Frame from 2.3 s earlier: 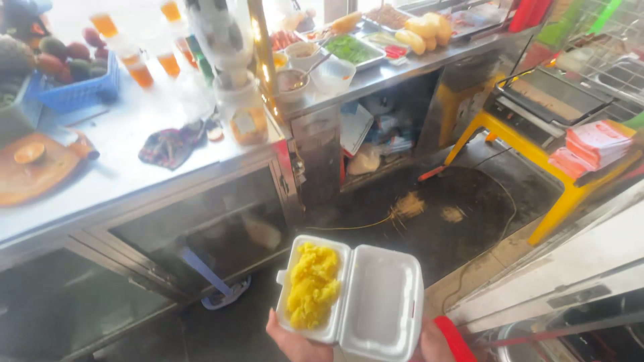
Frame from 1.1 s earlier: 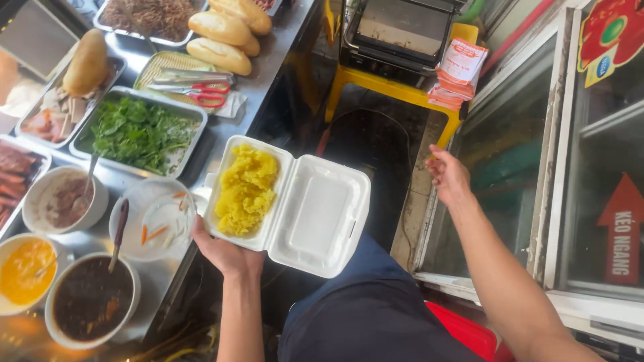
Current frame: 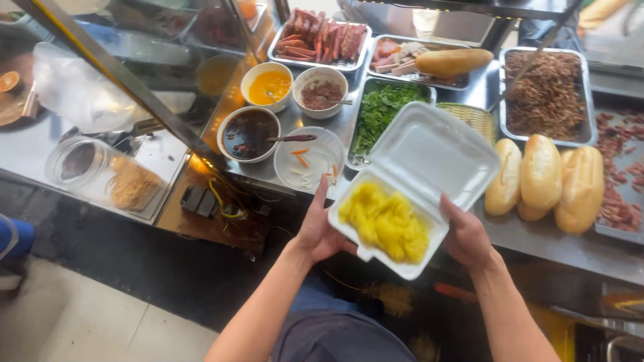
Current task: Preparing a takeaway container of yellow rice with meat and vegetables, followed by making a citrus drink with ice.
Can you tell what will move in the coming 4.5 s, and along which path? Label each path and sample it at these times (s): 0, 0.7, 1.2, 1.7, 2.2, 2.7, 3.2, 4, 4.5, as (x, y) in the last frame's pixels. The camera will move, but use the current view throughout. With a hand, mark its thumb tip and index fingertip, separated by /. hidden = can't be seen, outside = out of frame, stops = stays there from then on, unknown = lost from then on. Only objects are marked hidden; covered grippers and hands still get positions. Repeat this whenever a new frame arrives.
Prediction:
white foam takeaway box with yellow rice: (415, 191) (256, 150) (258, 141) (263, 124) (270, 84) (260, 84) (259, 89) (251, 104) (269, 123)
long metal pâté spoon: (338, 102) (332, 95) (322, 97) (346, 90) (311, 126) (332, 65) (306, 97) (336, 66) (332, 96)
left hand: (324, 177)/(370, 191) (208, 155)/(249, 151) (214, 145)/(252, 139) (225, 124)/(257, 118) (239, 99)/(259, 96) (223, 104)/(248, 91) (216, 106)/(245, 93) (208, 118)/(239, 105) (218, 121)/(259, 120)
right hand: (441, 195)/(415, 184) (335, 88)/(337, 93) (321, 93)/(321, 100) (365, 80)/(356, 84) (326, 148)/(318, 141) (350, 54)/(345, 60) (327, 113)/(320, 105) (347, 43)/(345, 52) (349, 109)/(364, 93)

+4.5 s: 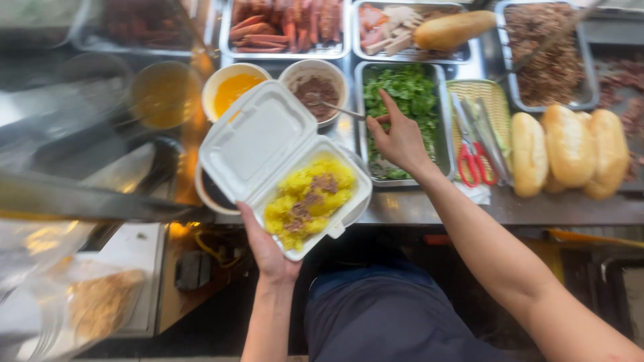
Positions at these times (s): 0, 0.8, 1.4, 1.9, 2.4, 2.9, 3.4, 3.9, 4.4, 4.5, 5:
white foam takeaway box with yellow rice: (288, 171) (440, 167) (422, 139) (410, 112) (400, 113) stops
metal tongs: (490, 141) (637, 112) (633, 153) stops
red-handled scissors: (470, 149) (470, 149) (470, 149) (499, 155) (572, 165) (586, 170) (581, 171) (576, 174) (560, 193) (565, 200) (482, 180)
cucumber strip: hidden (504, 161) (504, 161) (504, 161) (504, 161) (504, 161) (507, 159) (504, 155) (497, 148) (499, 145) (424, 144)
left hand: (231, 198)/(275, 172) (426, 184)/(423, 159) (398, 150)/(414, 129) (397, 103)/(384, 126) (433, 137)/(419, 133) (476, 144)/(465, 143) (501, 173)/(488, 171) (496, 170)/(485, 165) (491, 155)/(482, 152) (489, 151)/(476, 146) (415, 148)/(403, 146)
right hand: (372, 121)/(383, 97) (638, 157)/outside (513, 167)/(512, 153) (500, 176)/(510, 151) (559, 184)/(562, 165) (576, 190)/(576, 170) (572, 192)/(570, 172) (568, 196)/(565, 177) (558, 215)/(549, 196) (563, 216)/(545, 209) (479, 179)/(475, 199)

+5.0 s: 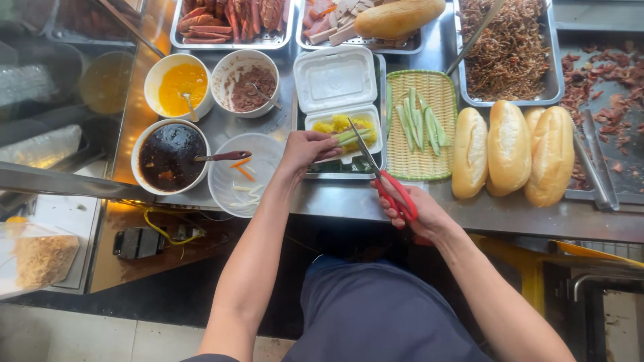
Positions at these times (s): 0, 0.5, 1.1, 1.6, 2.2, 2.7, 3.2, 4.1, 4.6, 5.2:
white foam takeaway box with yellow rice: (339, 106) (339, 106) (339, 106) (339, 106) (340, 101) (321, 94) (222, 106) (197, 130) (196, 154) (140, 239)
metal tongs: (597, 161) (597, 161) (597, 161) (597, 161) (597, 161) (597, 161) (508, 158) (337, 151) (316, 132) (280, 175)
red-handled scissors: (380, 176) (357, 174) (398, 145) (391, 123) (393, 124) (420, 139) stops
cucumber strip: (350, 137) (335, 135) hidden hidden hidden hidden hidden hidden hidden hidden
pinch of green herbs: hidden hidden hidden hidden hidden hidden hidden (307, 147) (241, 118) (162, 251)
left hand: (340, 141)/(335, 138) (329, 134)/(326, 131) (297, 137)/(298, 131) (297, 143)/(301, 145) (304, 109)/(317, 117) (278, 96)/(310, 95) (164, 145)/(205, 111) (141, 169)/(191, 145) (152, 198)/(185, 166) (108, 302)/(133, 255)
right hand: (380, 175)/(380, 196) (351, 172)/(358, 195) (381, 147)/(398, 139) (382, 137)/(400, 117) (381, 139)/(399, 120) (490, 128)/(486, 127) unknown

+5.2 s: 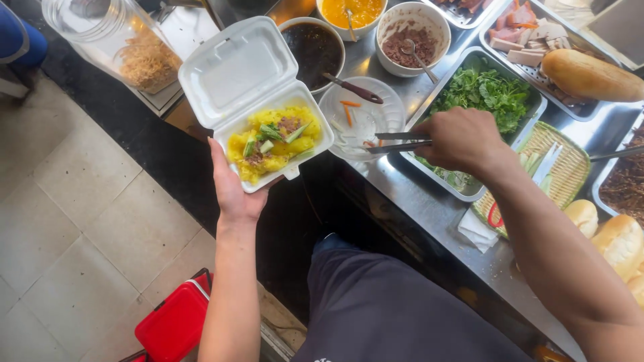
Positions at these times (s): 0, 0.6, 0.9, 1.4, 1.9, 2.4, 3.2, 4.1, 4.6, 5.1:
white foam takeaway box with yellow rice: (257, 109) (269, 118) (296, 109) (273, 110) (263, 110) (359, 78) (617, 204) outside outside outside
metal tongs: (408, 142) (416, 116) (377, 135) (432, 125) (396, 134) (438, 121) outside outside outside outside
pinch of green herbs: (270, 132) (284, 138) (292, 143) (284, 134) (275, 132) hidden hidden hidden hidden hidden
pickled radish and carrot strips: (367, 144) (339, 106) (299, 137) (287, 140) (279, 140) (350, 109) (596, 228) outside hidden hidden
pickled carrot and radish pieces: hidden hidden hidden (371, 145) (368, 143) (366, 122) (590, 248) outside outside outside
left hand: (210, 141)/(244, 118) (225, 147)/(262, 128) (249, 136)/(289, 120) (228, 140)/(263, 122) (217, 138)/(259, 125) (300, 86)/(343, 86) (595, 176)/(608, 194) outside outside outside
right hand: (418, 148)/(412, 139) (442, 140)/(431, 111) (407, 160)/(398, 131) (449, 147)/(446, 121) (414, 140)/(410, 135) (469, 166)/(464, 124) outside outside outside outside

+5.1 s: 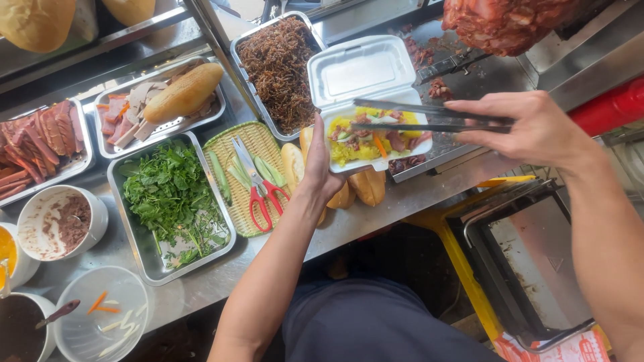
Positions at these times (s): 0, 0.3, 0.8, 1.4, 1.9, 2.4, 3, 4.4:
white foam takeaway box with yellow rice: (369, 104) (362, 96) (355, 102) (334, 111) (329, 115) (316, 121) (318, 122) (312, 142)
metal tongs: (433, 117) (467, 137) (470, 142) (483, 145) (474, 137) (464, 107) (452, 116) (458, 98)
pickled carrot and radish pieces: (379, 145) (377, 136) (372, 152) (356, 149) (355, 153) (340, 167) (344, 162) (342, 179)
portion of shaved roast meat: (360, 126) (356, 123) (357, 135) (342, 135) (339, 140) (325, 155) (329, 148) (326, 171)
left hand: (315, 113)/(356, 111) (313, 109)/(350, 103) (307, 123)/(342, 117) (290, 136)/(322, 121) (287, 141)/(318, 125) (273, 150)/(305, 134) (279, 145)/(308, 130) (271, 175)/(298, 148)
right hand: (463, 145)/(449, 105) (500, 162)/(492, 127) (499, 167)/(492, 132) (508, 169)/(505, 134) (498, 159)/(498, 127) (480, 133)/(480, 106) (471, 134)/(465, 114) (480, 114)/(474, 89)

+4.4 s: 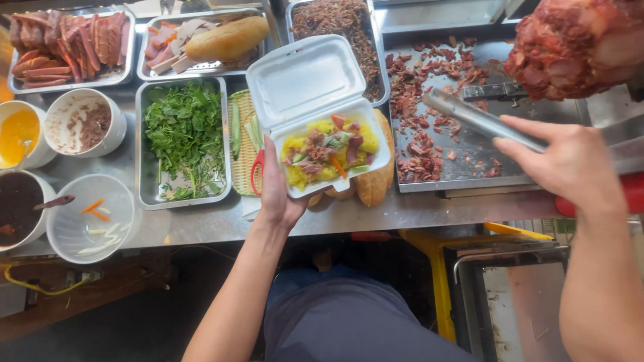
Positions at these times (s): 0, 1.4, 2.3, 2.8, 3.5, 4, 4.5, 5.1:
white foam takeaway box with yellow rice: (319, 119) (50, 161) outside outside outside outside outside outside
metal tongs: (483, 121) (31, 23) outside outside outside outside outside outside
portion of shaved roast meat: (324, 151) (69, 197) outside outside outside hidden hidden hidden
left hand: (268, 137)/(305, 121) outside/(48, 157) outside outside outside outside outside outside
right hand: (499, 145)/(503, 117) (70, 66)/(45, 0) outside outside outside outside outside outside

